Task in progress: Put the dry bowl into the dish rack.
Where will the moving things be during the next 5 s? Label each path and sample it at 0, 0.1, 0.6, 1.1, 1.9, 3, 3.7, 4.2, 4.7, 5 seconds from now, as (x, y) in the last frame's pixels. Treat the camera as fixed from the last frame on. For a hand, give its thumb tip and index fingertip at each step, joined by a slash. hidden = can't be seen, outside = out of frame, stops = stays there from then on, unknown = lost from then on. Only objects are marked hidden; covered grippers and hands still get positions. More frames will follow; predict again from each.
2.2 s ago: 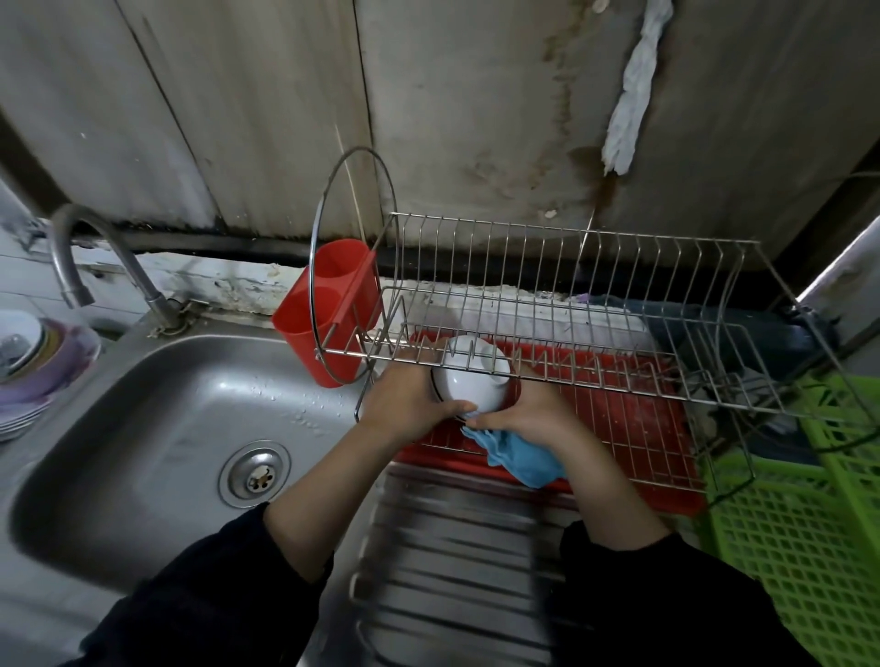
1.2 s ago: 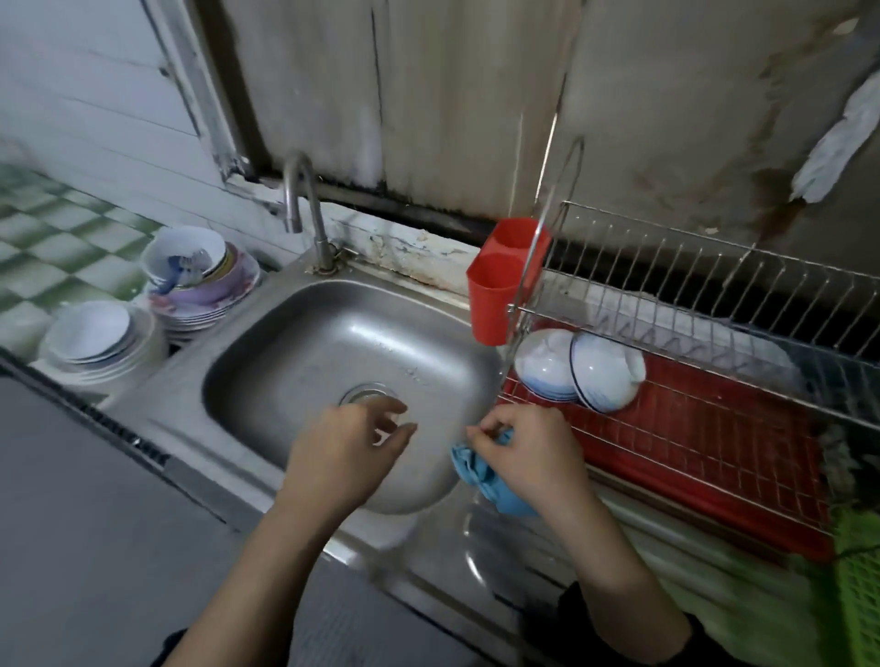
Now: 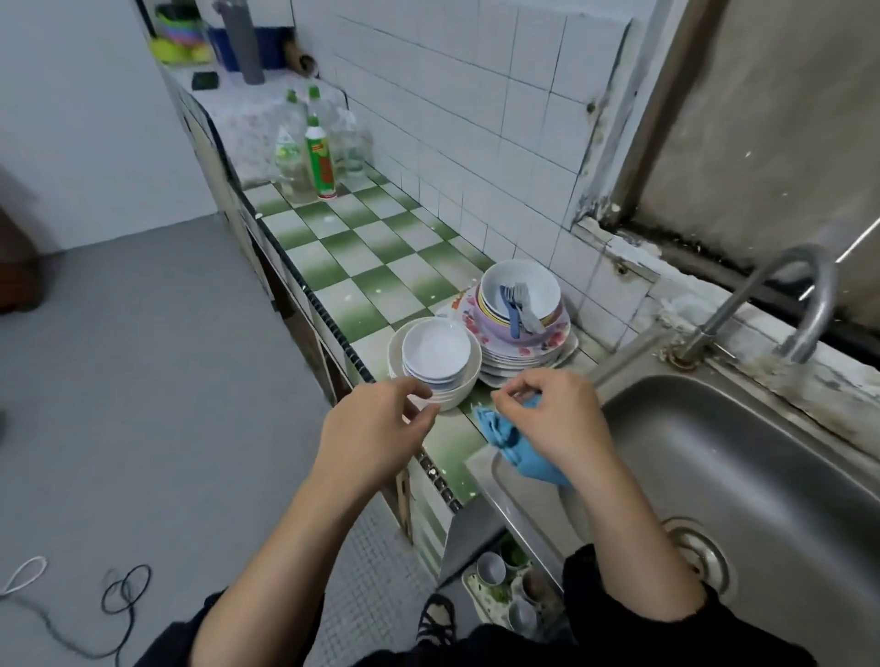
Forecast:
blue cloth: (518, 443) (500, 418) (459, 397) (454, 405) (459, 374) (465, 271) (476, 209) (485, 208) (509, 175) (500, 169)
white bowl with blue stripes: (436, 348) (436, 348) (437, 346) (438, 352) (439, 350) (442, 286) (456, 224) (460, 183) (477, 161) (474, 139)
left hand: (437, 398)/(434, 390) (431, 375)/(431, 369) (438, 374)/(435, 358) (433, 375)/(429, 378) (429, 363)/(443, 362) (441, 259)/(450, 241) (435, 191)/(445, 181) (437, 144)/(445, 126) (441, 138)/(451, 119) (433, 114)/(442, 88)
right hand: (493, 395)/(500, 402) (481, 377)/(482, 380) (443, 366)/(439, 345) (437, 380)/(439, 379) (445, 347)/(444, 341) (474, 226)/(471, 254) (483, 177)/(491, 184) (501, 169)/(511, 174) (546, 133)/(539, 123) (536, 134)/(533, 108)

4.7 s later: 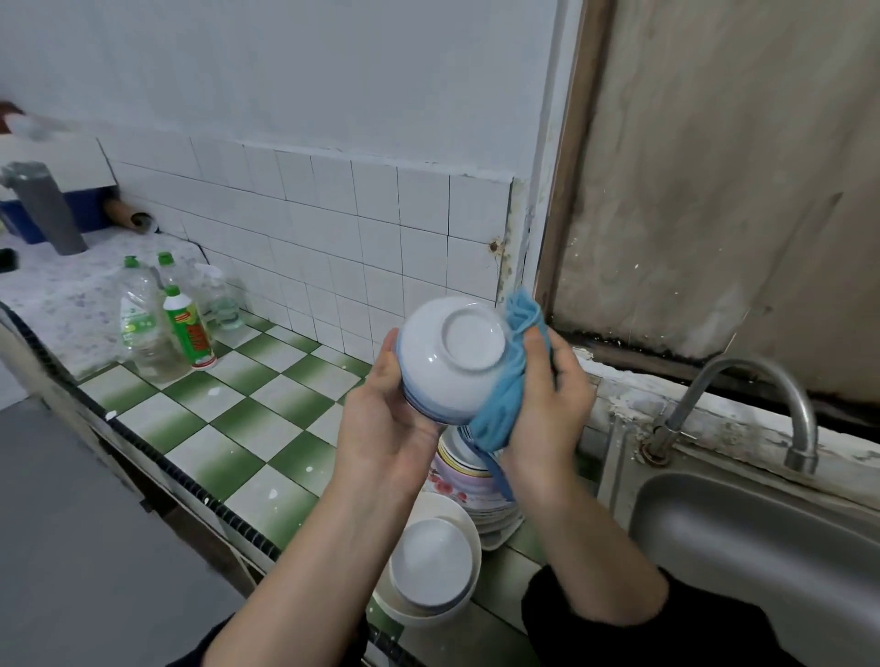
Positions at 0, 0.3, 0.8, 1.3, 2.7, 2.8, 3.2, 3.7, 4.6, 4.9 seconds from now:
blue cloth: (506, 377) (499, 377) (474, 342) (457, 352) (505, 372) (496, 368) (481, 380) (516, 392) (479, 388) (513, 398)
white bowl with blue stripes: (452, 359) (448, 341) (444, 385) (423, 379) (438, 359) (432, 361) (426, 354) (460, 354) (430, 337) (456, 356)
left hand: (413, 351)/(422, 330) (402, 333)/(409, 307) (438, 342)/(443, 309) (404, 346)/(405, 312) (380, 331)/(392, 310) (381, 332)/(389, 307) (373, 330)/(380, 305) (407, 324)/(414, 294) (371, 320)/(382, 301) (392, 331)/(413, 300)
right hand: (533, 329)/(523, 320) (525, 332)/(519, 311) (457, 313)/(445, 299) (448, 317)/(436, 312) (526, 344)/(504, 312) (512, 352)/(496, 317) (495, 366)/(476, 340) (526, 314)/(504, 292) (491, 363)/(483, 317) (517, 317)/(491, 312)

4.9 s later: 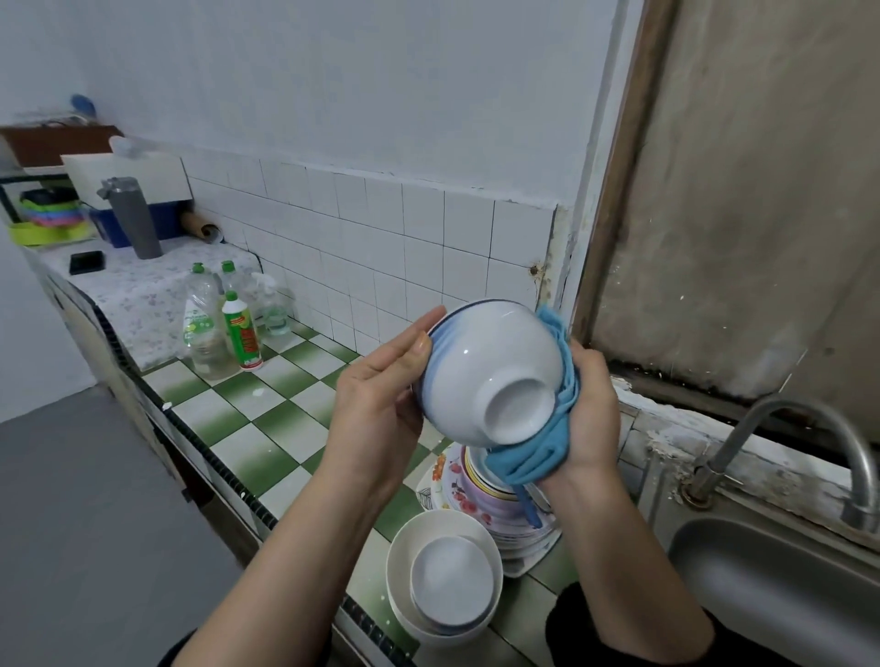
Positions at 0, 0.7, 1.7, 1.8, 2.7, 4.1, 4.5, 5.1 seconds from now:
blue cloth: (545, 419) (538, 385) (466, 404) (464, 411) (445, 406) (459, 415) (400, 432) (413, 385)
white bowl with blue stripes: (491, 373) (470, 428) (470, 402) (465, 400) (474, 434) (400, 425) (377, 414) (385, 416)
left hand: (432, 344)/(454, 316) (499, 429)/(484, 397) (513, 464)/(459, 332) (508, 472)/(444, 331) (483, 493)/(460, 356) (456, 509)/(385, 338) (430, 497)/(354, 327) (444, 477)/(369, 336)
right hand: (553, 340)/(528, 333) (519, 317)/(497, 326) (431, 373)/(434, 339) (423, 396)/(420, 375) (449, 410)/(420, 417) (434, 389)/(401, 385) (371, 432)/(332, 431) (397, 353)/(374, 341)

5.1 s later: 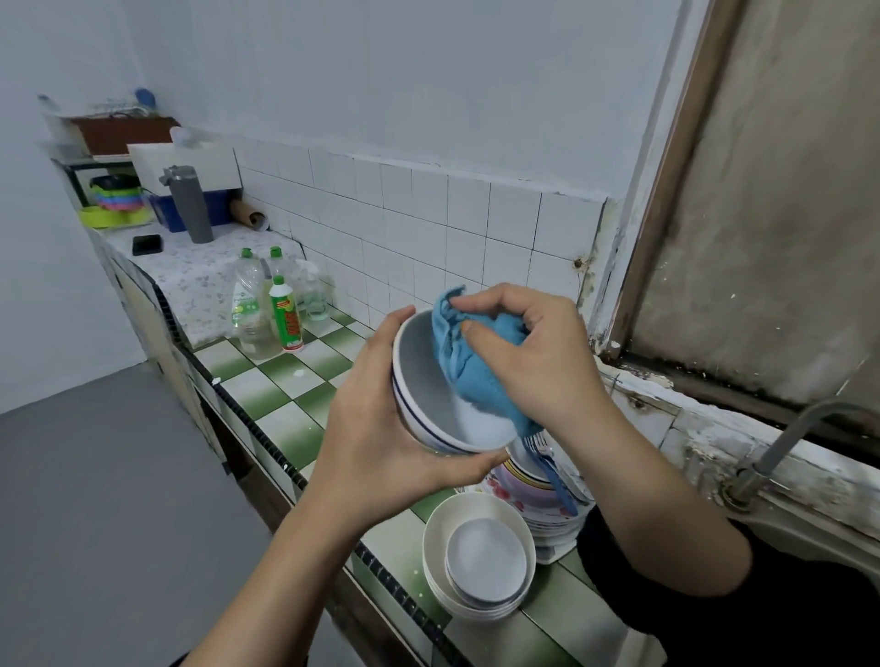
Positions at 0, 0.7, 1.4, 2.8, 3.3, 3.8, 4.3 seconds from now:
blue cloth: (478, 358) (475, 392) (477, 381) (450, 430) (446, 424) (449, 447) (464, 439)
white bowl with blue stripes: (454, 384) (467, 392) (480, 408) (436, 410) (433, 415) (443, 423) (457, 419)
left hand: (509, 442)/(439, 310) (522, 460)/(447, 317) (482, 414)/(475, 371) (482, 484)/(415, 341) (493, 475)/(412, 338) (494, 507)/(418, 343) (491, 506)/(429, 342)
right hand: (462, 328)/(447, 313) (444, 354)/(437, 347) (450, 373)/(418, 376) (440, 449)/(390, 393) (461, 444)/(406, 395) (482, 469)/(416, 440) (485, 463)/(428, 426)

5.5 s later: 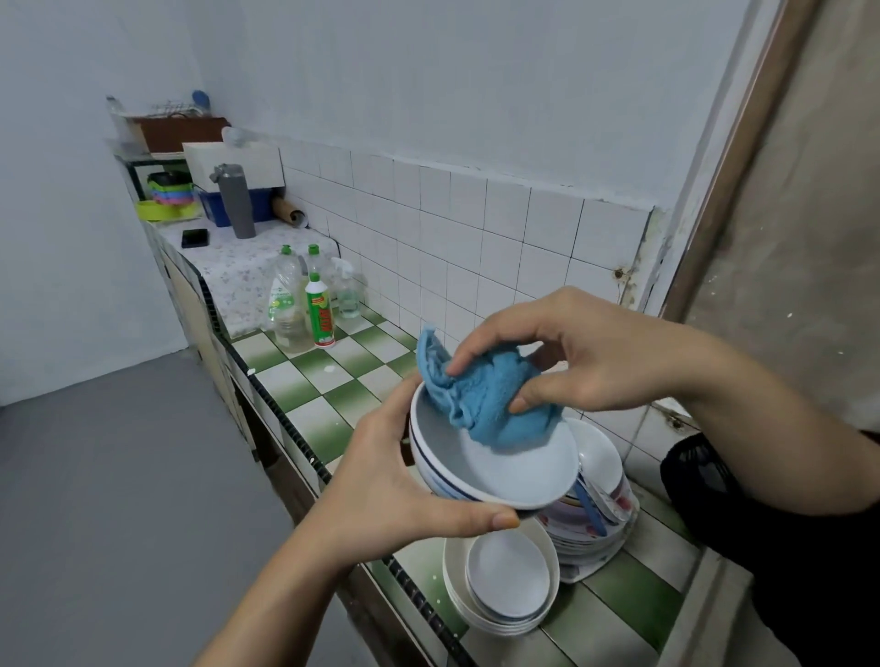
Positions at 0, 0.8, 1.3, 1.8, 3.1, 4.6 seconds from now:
blue cloth: (488, 393) (462, 413) (469, 409) (501, 411) (512, 408) (827, 664)
white bowl with blue stripes: (492, 447) (463, 415) (477, 419) (495, 426) (433, 415) (711, 501)
left hand: (507, 502)/(471, 376) (527, 487)/(464, 345) (537, 493)/(469, 353) (560, 502)/(506, 362) (490, 475)/(419, 368) (751, 633)/(734, 422)
right hand: (513, 396)/(451, 369) (459, 422)/(419, 386) (464, 425)/(438, 372) (493, 419)/(473, 371) (520, 412)/(500, 348) (714, 601)/(770, 542)

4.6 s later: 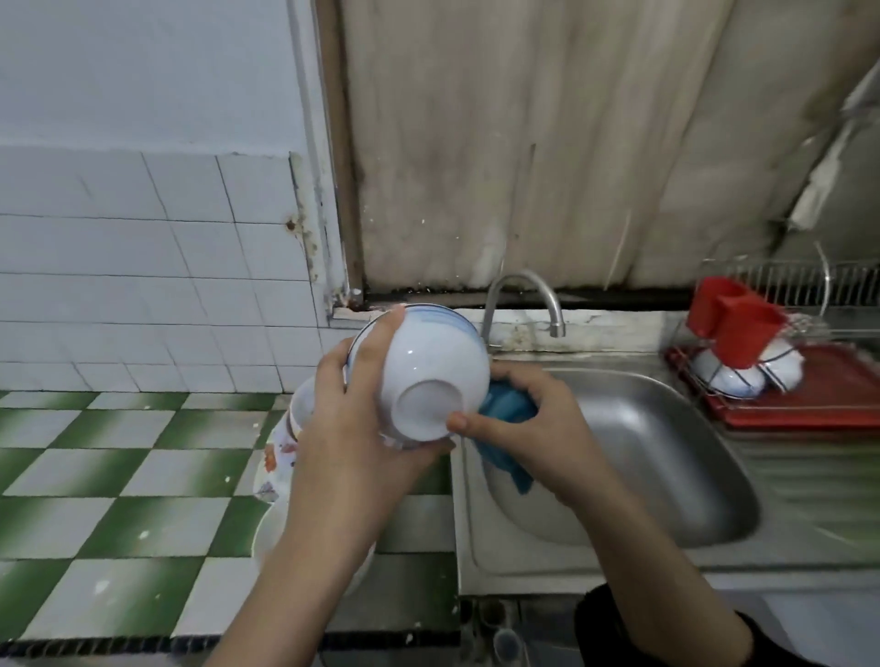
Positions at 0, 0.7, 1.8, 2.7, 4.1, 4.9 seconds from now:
blue cloth: (506, 424) outside outside outside (863, 401) (847, 397)
white bowl with blue stripes: (419, 373) outside outside (845, 360) (825, 361) (824, 357)
left hand: (471, 437)/(406, 309) outside outside/(869, 352) outside/(811, 339) (834, 372)/(795, 329) (865, 363)/(788, 340)
right hand: (447, 435)/(461, 376) outside outside (851, 390)/(861, 362) (842, 363)/(848, 363) (829, 362)/(840, 360)

